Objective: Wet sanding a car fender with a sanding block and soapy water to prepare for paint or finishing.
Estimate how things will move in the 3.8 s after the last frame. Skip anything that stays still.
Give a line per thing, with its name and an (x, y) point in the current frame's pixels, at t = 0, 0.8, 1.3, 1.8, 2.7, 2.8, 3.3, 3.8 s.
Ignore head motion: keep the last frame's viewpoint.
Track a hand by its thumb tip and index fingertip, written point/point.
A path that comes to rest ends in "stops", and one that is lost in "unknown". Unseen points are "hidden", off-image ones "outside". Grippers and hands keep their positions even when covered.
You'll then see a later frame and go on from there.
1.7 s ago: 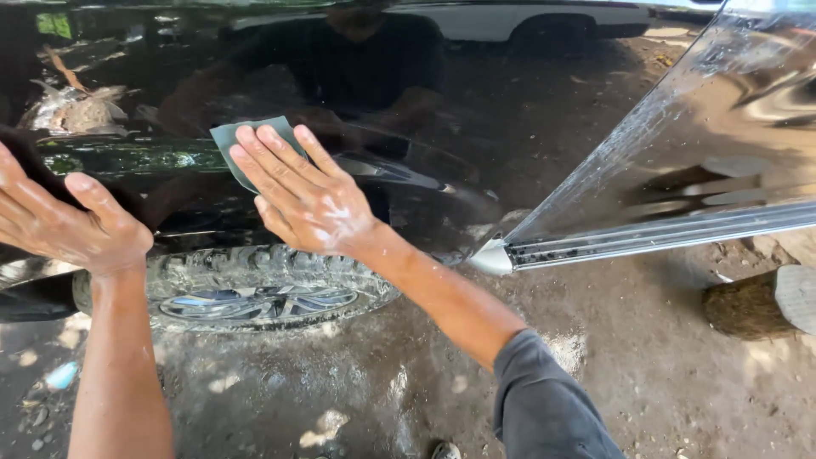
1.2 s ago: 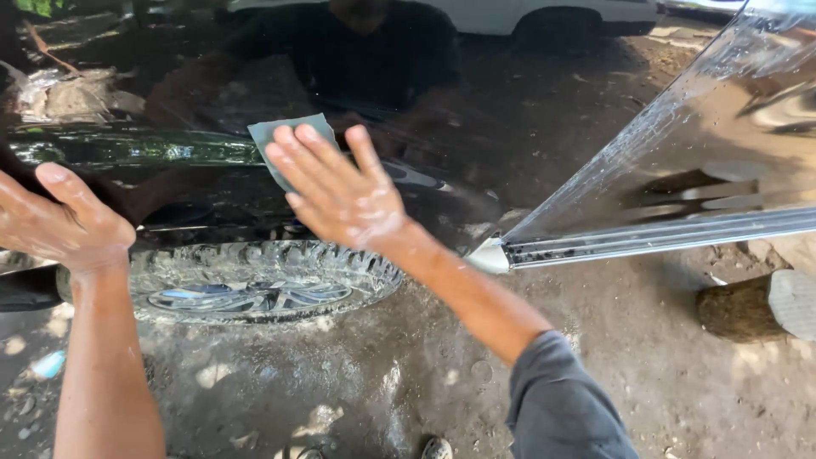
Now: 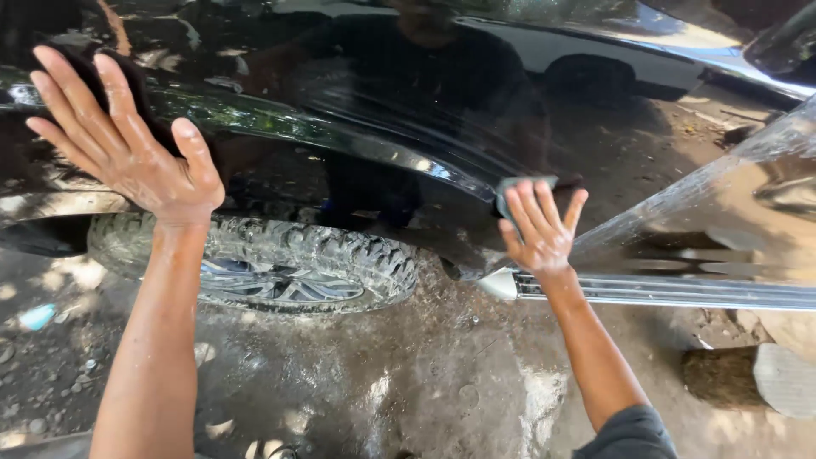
gray-green folded sandpaper: (527, 196) (338, 60) (372, 76) (292, 98) (438, 160) (281, 125) (258, 114) (273, 67)
left hand: (179, 123)/(111, 65) (183, 126)/(125, 72) (191, 131)/(133, 82) (188, 126)/(124, 72) unknown
right hand: (484, 212)/(493, 185) (351, 122)/(339, 71) (367, 128)/(368, 77) (319, 150)/(294, 102) (418, 195)/(424, 163) (305, 173)/(295, 129) (284, 152)/(259, 105) (299, 122)/(278, 69)

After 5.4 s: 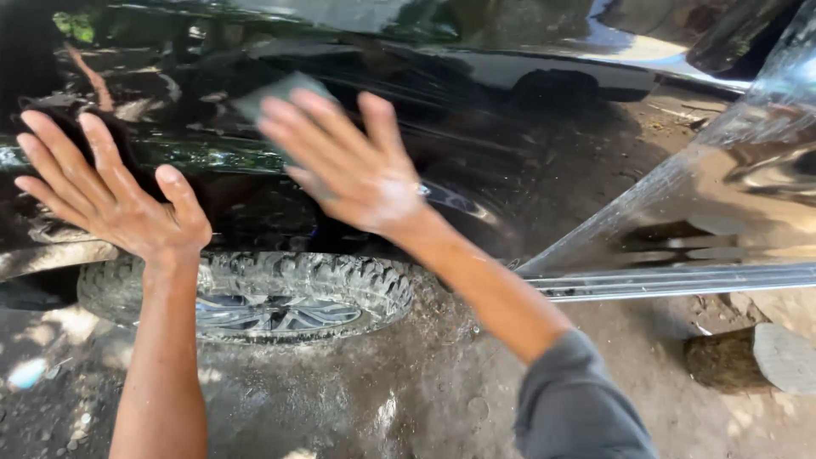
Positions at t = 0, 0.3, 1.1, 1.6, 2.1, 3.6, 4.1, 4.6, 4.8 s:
gray-green folded sandpaper: (288, 112) (430, 175) (548, 326) (543, 370) (495, 383) hidden (468, 377) (456, 388) (475, 351)
left hand: (157, 164)/(90, 113) (165, 173)/(99, 129) (450, 179)/(388, 142) (274, 443)/(274, 435) outside (529, 164)/(515, 101) (152, 455)/outside outside (216, 350)/(237, 347)
right hand: (299, 173)/(276, 126) (408, 202)/(411, 169) (556, 329)/(543, 331) (556, 366)/(551, 362) (507, 376)/(500, 371) unknown

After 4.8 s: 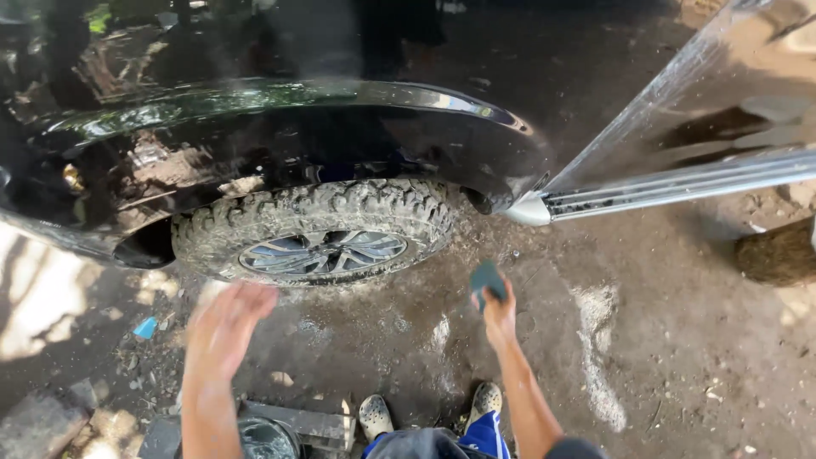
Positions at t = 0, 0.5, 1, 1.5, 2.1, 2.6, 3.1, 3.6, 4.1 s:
gray-green folded sandpaper: (486, 283) (348, 105) (429, 47) outside outside (543, 34) (535, 64) (495, 152) (469, 187)
left hand: (237, 290)/(257, 289) (260, 101)/(262, 51) (259, 100)/(263, 43) (250, 101)/(255, 44) (242, 106)/(244, 51) (441, 48)/outside (434, 40)/outside (479, 46)/outside (355, 119)/(342, 61)
right hand: (484, 284)/(489, 273) (380, 145)/(347, 89) (403, 78)/(426, 35) (410, 31)/outside outside (508, 52)/(552, 17) (506, 66)/(545, 33) (482, 163)/(500, 136) (469, 213)/(473, 179)

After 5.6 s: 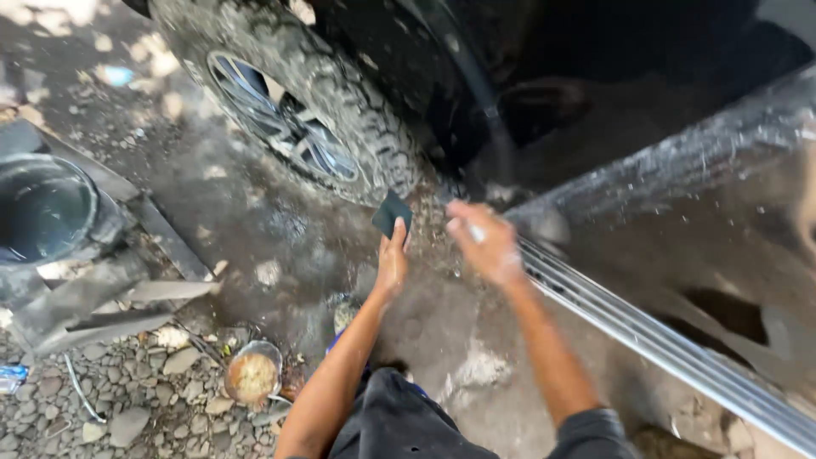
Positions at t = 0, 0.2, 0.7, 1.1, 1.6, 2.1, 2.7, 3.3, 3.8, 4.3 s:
gray-green folded sandpaper: (391, 214) (391, 142) (400, 126) (391, 128) (418, 150) (316, 136) (389, 202) (397, 214) (399, 208) (406, 209)
left hand: (399, 215)/(399, 204) (416, 151)/(377, 127) (432, 126)/(379, 121) (423, 125)/(367, 123) (439, 133)/(384, 127) (298, 137)/(297, 112) (355, 205)/(388, 183) (364, 218)/(395, 204) (390, 222)/(400, 210) (393, 222)/(405, 203)
right hand: (455, 221)/(456, 204) (537, 115)/(537, 95) (496, 86)/(512, 33) (488, 106)/(499, 43) (465, 160)/(457, 111) (457, 154)/(454, 107) (429, 214)/(423, 190) (432, 219)/(430, 214) (438, 204)/(439, 200) (439, 193)/(432, 194)

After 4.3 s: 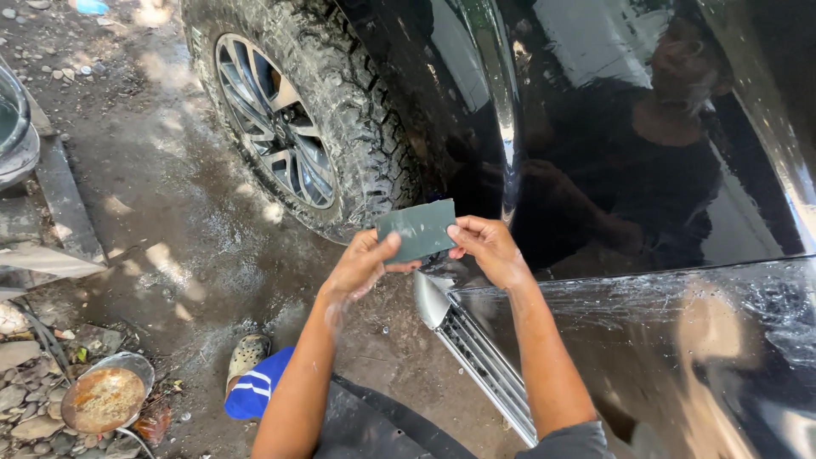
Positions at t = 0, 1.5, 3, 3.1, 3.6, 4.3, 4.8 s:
gray-green folded sandpaper: (416, 231) (404, 120) (379, 76) (411, 138) (420, 177) (406, 122) (402, 104)
left hand: (402, 237)/(417, 225) (433, 131)/(385, 103) (423, 98)/(376, 71) (446, 152)/(402, 119) (446, 174)/(406, 143) (445, 143)/(403, 108) (421, 85)/(372, 55)
right hand: (451, 229)/(442, 227) (494, 155)/(500, 130) (499, 157)/(505, 131) (499, 154)/(505, 128) (495, 152)/(501, 127) (497, 150)/(503, 126) (500, 146)/(505, 124)

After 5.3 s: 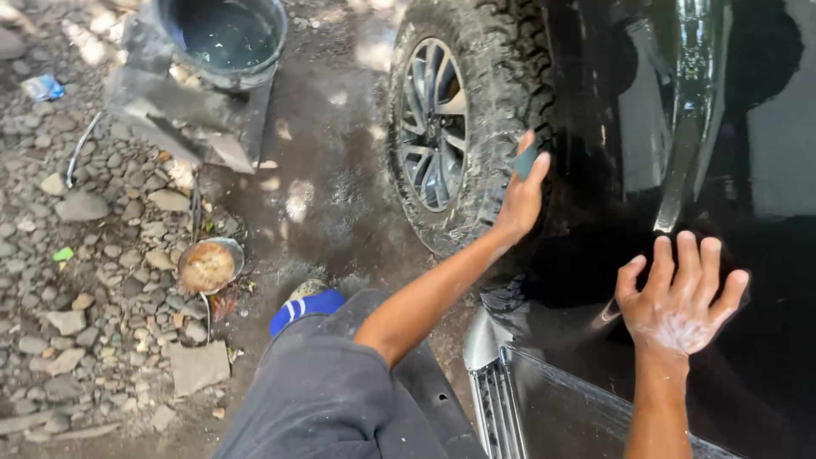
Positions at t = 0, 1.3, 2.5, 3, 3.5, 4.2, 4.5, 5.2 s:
gray-green folded sandpaper: (525, 161) (513, 22) (511, 49) (527, 68) (509, 16) outside outside (257, 28)
left hand: (545, 153)/(531, 127) (543, 24)/(512, 1) (536, 49)/(513, 20) (558, 99)/(536, 59) (544, 28)/(513, 6) outside (265, 51)/(253, 31) (273, 31)/(274, 24)
right hand: (647, 257)/(666, 245) (647, 239)/(646, 244) (641, 232)/(646, 237) (644, 228)/(651, 234) (647, 230)/(652, 233) (648, 228)/(653, 236) (649, 228)/(656, 236) (646, 246)/(651, 246)

